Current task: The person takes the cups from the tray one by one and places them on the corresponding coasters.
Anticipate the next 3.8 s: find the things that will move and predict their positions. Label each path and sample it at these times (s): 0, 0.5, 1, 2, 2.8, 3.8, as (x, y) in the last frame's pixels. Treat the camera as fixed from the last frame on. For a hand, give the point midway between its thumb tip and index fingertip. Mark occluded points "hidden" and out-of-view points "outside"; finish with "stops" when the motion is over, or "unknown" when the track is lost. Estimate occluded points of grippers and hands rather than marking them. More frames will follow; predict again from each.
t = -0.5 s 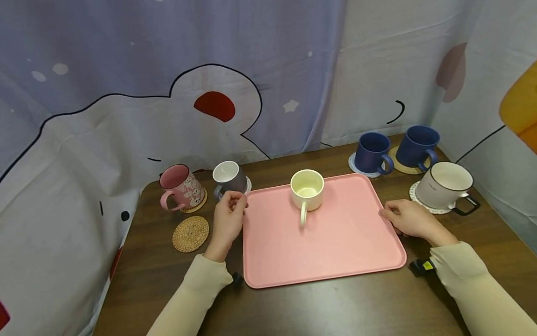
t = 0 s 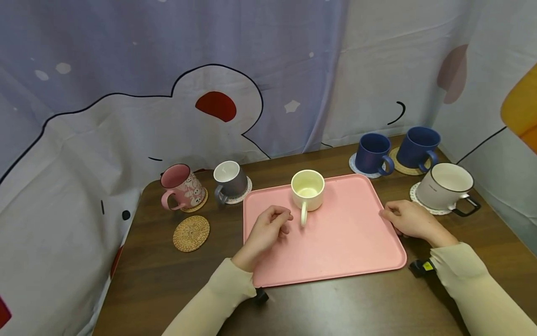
cream mug: (308, 191) (308, 191) (306, 191) (299, 199) (240, 205) (186, 222)
left hand: (286, 212) (303, 215) (300, 211) (277, 215) (221, 225) (169, 241)

